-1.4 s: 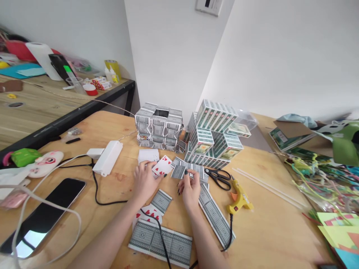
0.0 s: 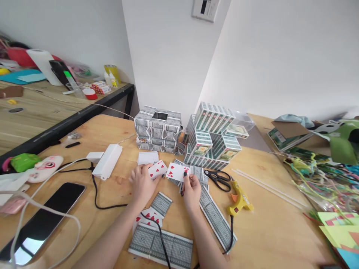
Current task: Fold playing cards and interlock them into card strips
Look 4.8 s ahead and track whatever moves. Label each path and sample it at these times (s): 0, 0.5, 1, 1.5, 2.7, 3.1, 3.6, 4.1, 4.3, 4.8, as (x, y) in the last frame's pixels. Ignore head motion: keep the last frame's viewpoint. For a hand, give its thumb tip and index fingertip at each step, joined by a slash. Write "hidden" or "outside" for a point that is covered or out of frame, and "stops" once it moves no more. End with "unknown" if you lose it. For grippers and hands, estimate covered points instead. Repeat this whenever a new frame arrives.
three of hearts playing card: (157, 170) (167, 171) (167, 173) (170, 177) (173, 177) stops
left hand: (158, 175)/(152, 166) (166, 178)/(162, 166) (167, 178)/(161, 166) (163, 175)/(162, 181) (166, 175)/(166, 176) (165, 175)/(165, 177) (166, 176)/(166, 177) (166, 175)/(165, 179) (163, 172)/(164, 178) (167, 176)/(171, 175)
right hand: (187, 174)/(186, 179) (180, 176)/(181, 180) (177, 179)/(175, 185) (173, 182)/(176, 182) (178, 178)/(176, 178) stops

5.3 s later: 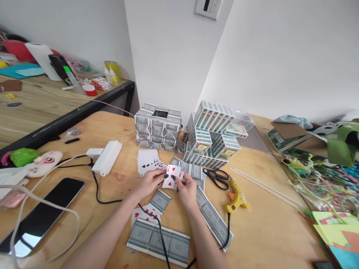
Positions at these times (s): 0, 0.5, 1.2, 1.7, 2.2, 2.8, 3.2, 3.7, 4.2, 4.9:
left hand: (167, 176)/(171, 174) (167, 177)/(171, 176) (166, 175)/(166, 179) (165, 175)/(161, 182) (165, 174)/(161, 182) (164, 173)/(159, 183) (166, 173)/(161, 184) (169, 177)/(160, 188) (168, 178)/(163, 189) (165, 172)/(170, 179)
right hand: (175, 177)/(175, 176) (174, 178)/(175, 181) (172, 179)/(177, 184) (172, 179)/(175, 184) (171, 181)/(176, 185) (170, 182)/(175, 185) (172, 179)/(177, 183) (175, 178)/(179, 181) (178, 176)/(180, 180) (182, 173)/(183, 177)

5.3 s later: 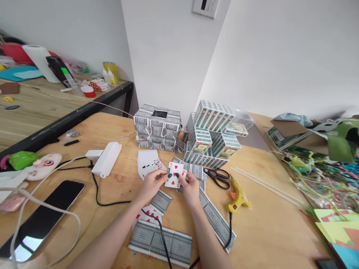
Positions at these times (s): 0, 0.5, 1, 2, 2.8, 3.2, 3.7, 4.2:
red hearts playing card: (183, 174) (179, 172) (177, 174) (179, 176) (175, 171) (177, 175) stops
left hand: (170, 176)/(169, 178) (167, 175)/(166, 178) (169, 179)/(172, 181) (170, 184)/(176, 180) (165, 176)/(167, 176) (171, 184)/(172, 190) (170, 182)/(172, 187) (170, 182)/(170, 188)

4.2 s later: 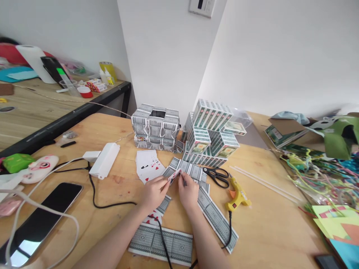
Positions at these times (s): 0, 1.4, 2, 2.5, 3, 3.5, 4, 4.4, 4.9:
left hand: (169, 182)/(169, 189) (168, 183)/(174, 182) (168, 184)/(176, 181) (168, 185)/(176, 181) (168, 182)/(170, 185) (169, 182)/(169, 188) (167, 182)/(169, 187) (168, 182)/(169, 188) (169, 183)/(163, 193)
right hand: (182, 176)/(179, 172) (181, 177)/(178, 171) (183, 177)/(180, 172) (184, 177)/(181, 175) (181, 178)/(179, 171) (181, 177)/(178, 172) (181, 177)/(177, 177) (182, 175)/(178, 178) (182, 174)/(171, 175)

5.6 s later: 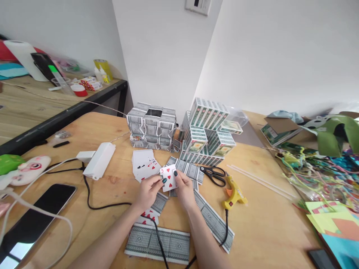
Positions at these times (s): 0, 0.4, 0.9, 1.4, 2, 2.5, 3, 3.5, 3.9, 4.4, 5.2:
three of hearts playing card: (169, 178) (170, 181) (170, 184) (169, 182) (167, 180) (166, 180) (167, 179) (166, 181) (165, 184) stops
left hand: (165, 181)/(162, 189) (164, 184)/(162, 190) (165, 181)/(159, 191) (164, 179)/(165, 169) (162, 177)/(162, 167) (161, 177)/(161, 166) (161, 176)/(161, 168) (161, 177)/(160, 171) (161, 178)/(160, 174) (161, 178)/(162, 176) (162, 178)/(164, 176)
right hand: (177, 174)/(171, 174) (177, 175)/(177, 180) (179, 177)/(178, 183) (177, 176)/(176, 174) (174, 177)/(173, 167) (173, 177)/(170, 169) (173, 176)/(169, 168) (173, 177)/(168, 172) (172, 178)/(170, 176) stops

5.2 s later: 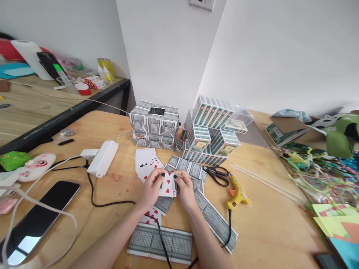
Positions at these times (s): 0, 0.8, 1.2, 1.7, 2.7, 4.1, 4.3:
right hand: (176, 177)/(173, 177) (177, 174)/(176, 178) (175, 176)/(175, 180) (172, 177)/(172, 180) (169, 179)/(167, 184) (167, 182)/(164, 187) (167, 183)/(161, 183)

